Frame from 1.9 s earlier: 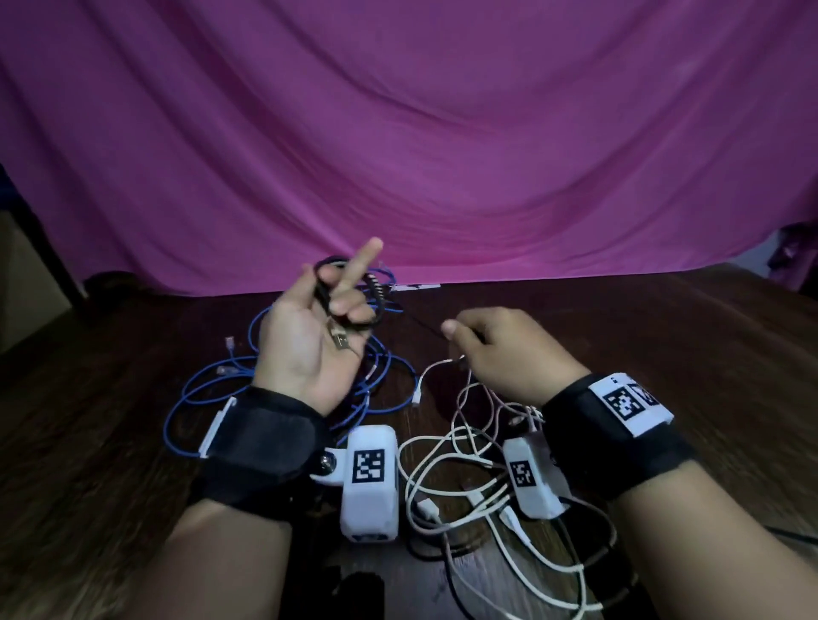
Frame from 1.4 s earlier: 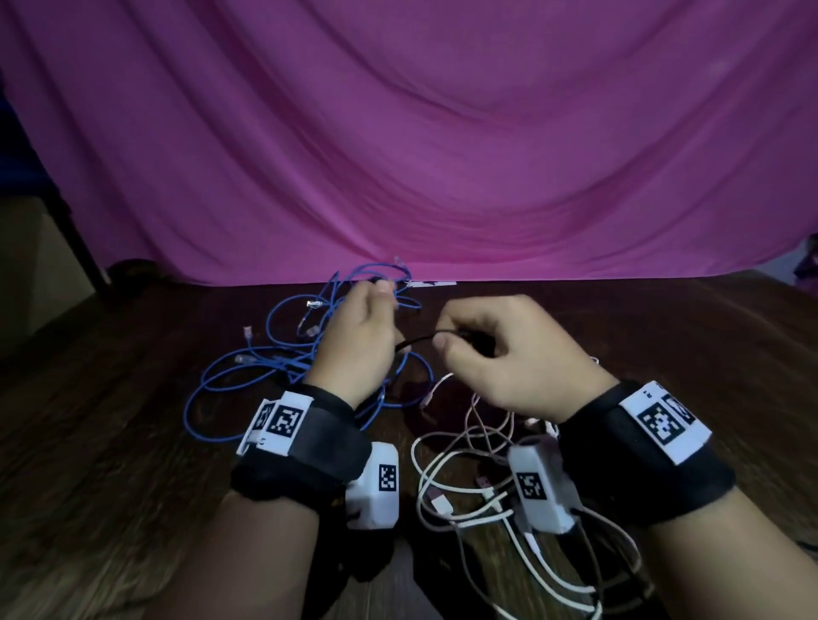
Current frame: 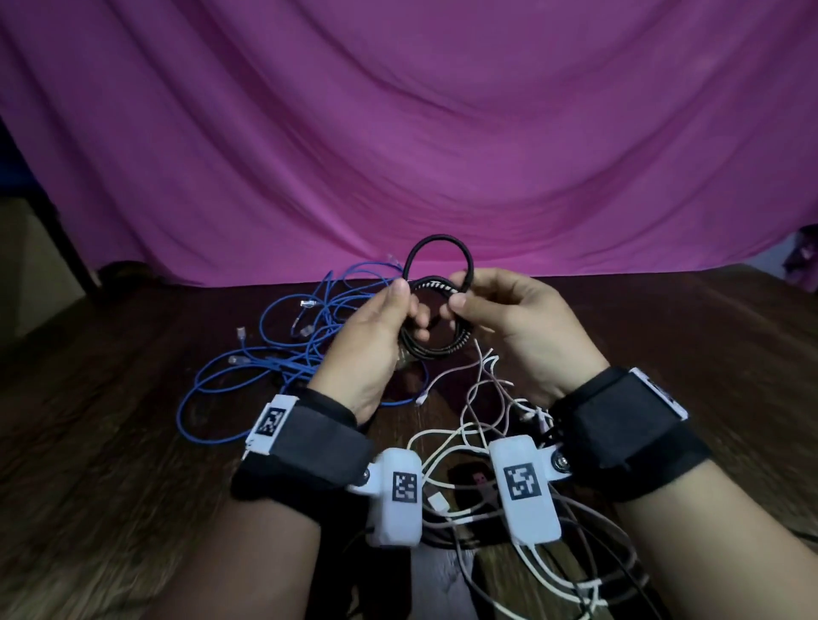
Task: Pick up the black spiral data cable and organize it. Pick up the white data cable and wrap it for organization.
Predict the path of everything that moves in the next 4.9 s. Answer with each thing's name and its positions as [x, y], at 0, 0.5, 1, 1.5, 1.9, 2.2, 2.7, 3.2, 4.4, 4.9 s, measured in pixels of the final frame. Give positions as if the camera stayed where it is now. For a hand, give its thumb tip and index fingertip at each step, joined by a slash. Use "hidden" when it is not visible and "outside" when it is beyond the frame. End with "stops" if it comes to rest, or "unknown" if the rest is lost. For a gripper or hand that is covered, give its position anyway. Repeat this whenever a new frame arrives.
black spiral data cable: [437, 309] [457, 322] [442, 309] [400, 281] [426, 280] [419, 276] [423, 322] [424, 348] [623, 324] [633, 317]
white data cable: [460, 479] [460, 479] [460, 479] [460, 479] [460, 479] [460, 479] [460, 479] [460, 479] [460, 479] [531, 499]
left hand: [400, 283]/[416, 312] [429, 289]/[436, 324] [411, 280]/[421, 313] [365, 262]/[375, 295] [382, 264]/[404, 287] [374, 261]/[404, 274] [403, 263]/[431, 301] [394, 274]/[421, 301] [488, 427]/[483, 410] [504, 460]/[498, 450]
right hand: [453, 305]/[451, 282] [514, 266]/[502, 262] [457, 281]/[441, 316] [451, 339]/[455, 342] [478, 282]/[481, 278] [440, 307]/[449, 305] [418, 312]/[420, 267] [419, 326]/[432, 304] [620, 309]/[644, 285] [588, 443]/[588, 427]

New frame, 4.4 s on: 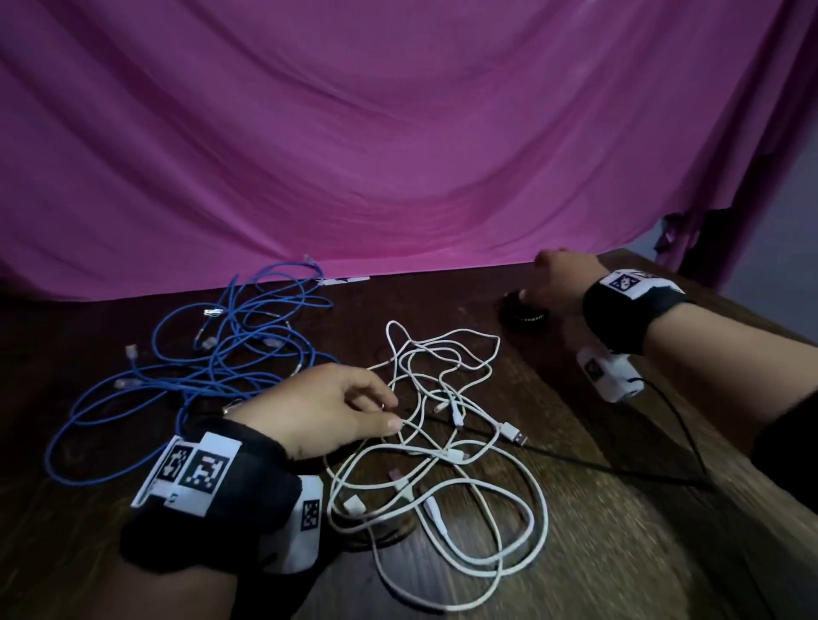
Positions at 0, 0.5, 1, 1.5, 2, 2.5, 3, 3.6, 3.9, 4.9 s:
white data cable: [447, 492] [436, 482] [373, 306] [408, 172] [360, 318] [349, 231] [288, 332] [364, 285] [363, 315] [345, 329]
left hand: [402, 422]/[398, 407] [417, 454]/[413, 444] [333, 292]/[346, 309] [345, 337]/[362, 341] [313, 294]/[336, 311] [295, 282]/[322, 305] [245, 262]/[269, 274] [349, 300]/[383, 301] [355, 303]/[353, 312] [321, 278]/[338, 310]
right hand: [522, 297]/[541, 273] [497, 425]/[497, 409] [393, 352]/[401, 349] [506, 63]/[497, 90] [383, 266]/[364, 201] [423, 191]/[416, 214] [303, 380]/[347, 395] [370, 270]/[348, 283] [368, 272]/[349, 292] [355, 285]/[350, 304]

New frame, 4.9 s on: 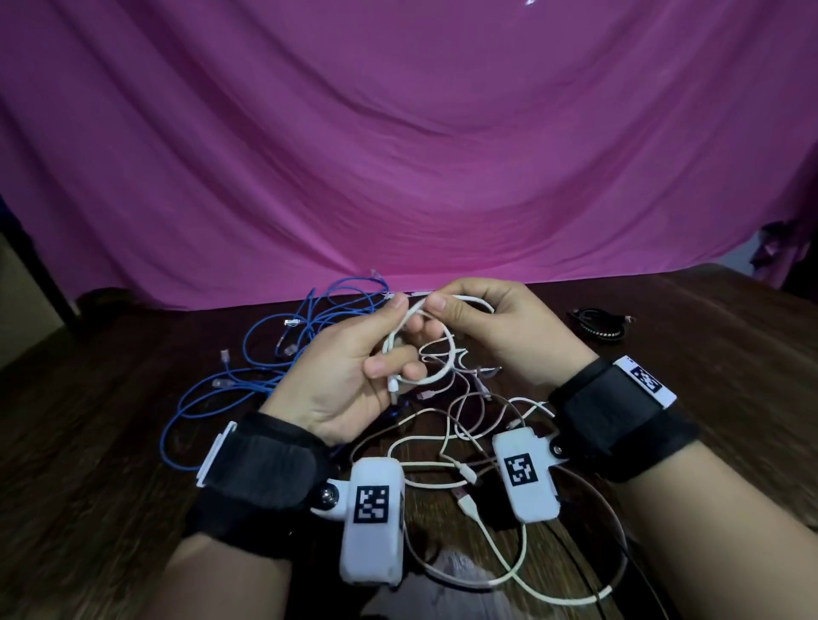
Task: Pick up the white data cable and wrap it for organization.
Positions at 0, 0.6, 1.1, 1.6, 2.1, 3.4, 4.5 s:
white data cable: [422, 340] [347, 328] [408, 317] [357, 298] [372, 346] [396, 332] [405, 327]
left hand: [401, 292]/[416, 323] [300, 287]/[323, 293] [389, 296]/[420, 332] [324, 267]/[352, 267] [321, 278]/[334, 290] [355, 303]/[364, 318] [383, 280]/[388, 310]
right hand: [431, 299]/[426, 316] [374, 384]/[419, 401] [414, 307]/[444, 319] [407, 326]/[412, 363] [390, 346]/[395, 371] [406, 340]/[413, 363] [417, 309]/[413, 272]

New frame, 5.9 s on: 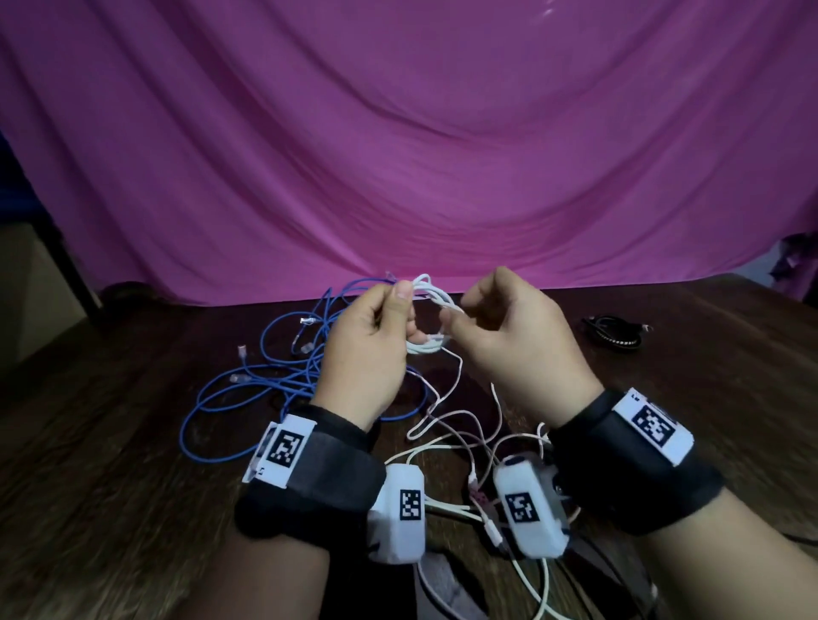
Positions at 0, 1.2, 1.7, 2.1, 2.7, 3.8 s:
white data cable: [427, 314] [412, 302] [428, 309] [434, 343] [432, 359] [443, 309]
left hand: [404, 284]/[411, 325] [378, 275]/[403, 297] [403, 272]/[428, 293] [426, 288]/[415, 302] [431, 295]/[424, 310] [410, 288]/[441, 306]
right hand: [446, 316]/[466, 316] [443, 298]/[425, 309] [454, 288]/[456, 284] [448, 316]/[431, 306] [433, 310]/[426, 308] [476, 293]/[459, 285]

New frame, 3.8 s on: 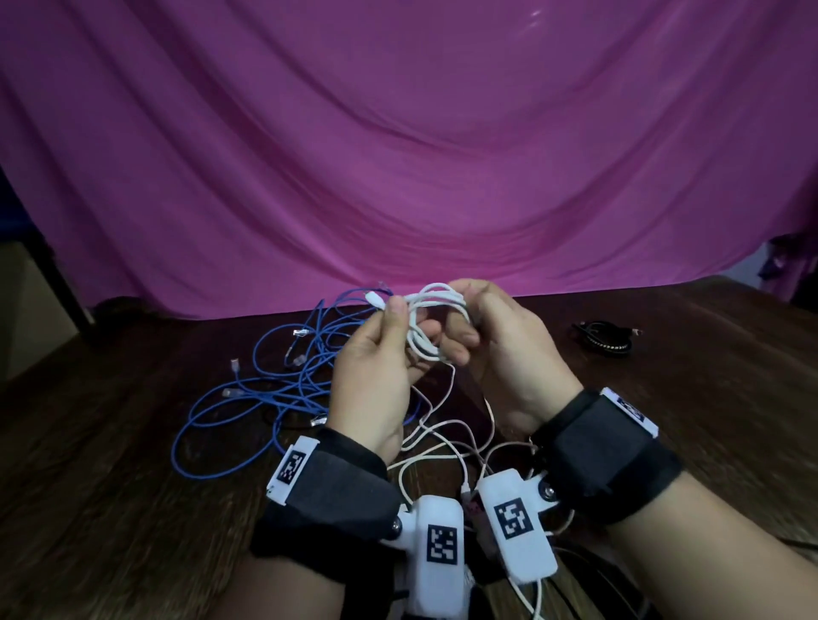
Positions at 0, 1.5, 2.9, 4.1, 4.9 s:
white data cable: [432, 320] [437, 331] [425, 330] [436, 334] [443, 340]
left hand: [398, 300]/[430, 316] [427, 298]/[442, 318] [416, 313]/[430, 307] [426, 329]/[424, 326] [410, 328]/[411, 314]
right hand: [464, 303]/[447, 296] [449, 288]/[431, 299] [438, 318]/[440, 313] [447, 328]/[447, 324] [453, 335]/[450, 325]

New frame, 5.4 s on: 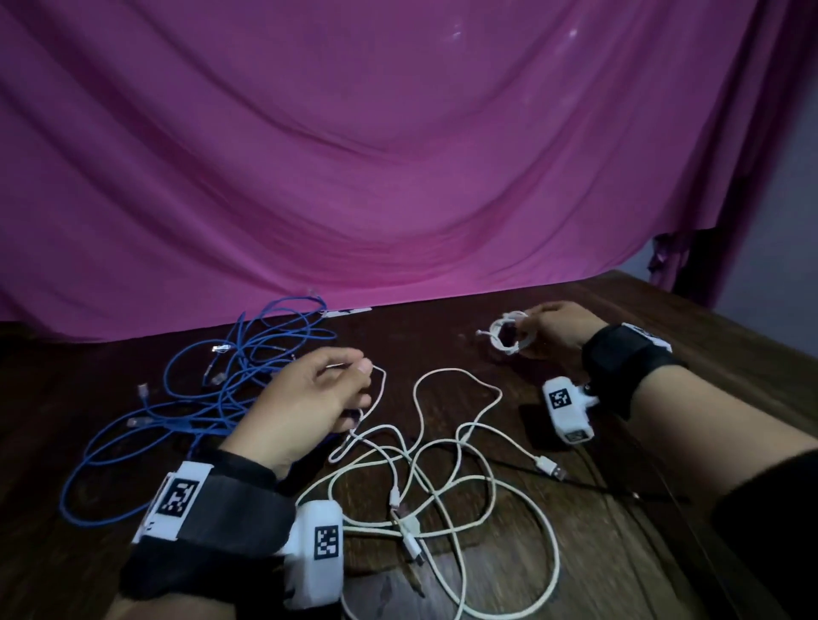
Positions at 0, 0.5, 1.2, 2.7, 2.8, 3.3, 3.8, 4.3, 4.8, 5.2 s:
white data cable: [510, 332] [531, 352] stops
white data cable: [428, 415] [426, 424] [431, 334] [327, 338] [334, 332] [355, 364] [337, 375] [338, 367] [352, 367] [300, 346]
left hand: [365, 359]/[367, 355] [422, 460]/[404, 444] [343, 406]/[350, 391] [310, 311]/[339, 326] [329, 320]/[362, 339] [342, 346]/[356, 348] [323, 353]/[325, 368] [326, 338]/[327, 360] [341, 339]/[349, 365] [271, 309]/[280, 335]
right hand: [519, 330]/[519, 326] [511, 335]/[524, 334] [490, 304]/[489, 305] [341, 299]/[374, 331] [359, 275]/[369, 310] [367, 305]/[357, 338] [336, 319]/[335, 348] [352, 309]/[355, 334] [370, 300]/[372, 315] [347, 327]/[361, 363]

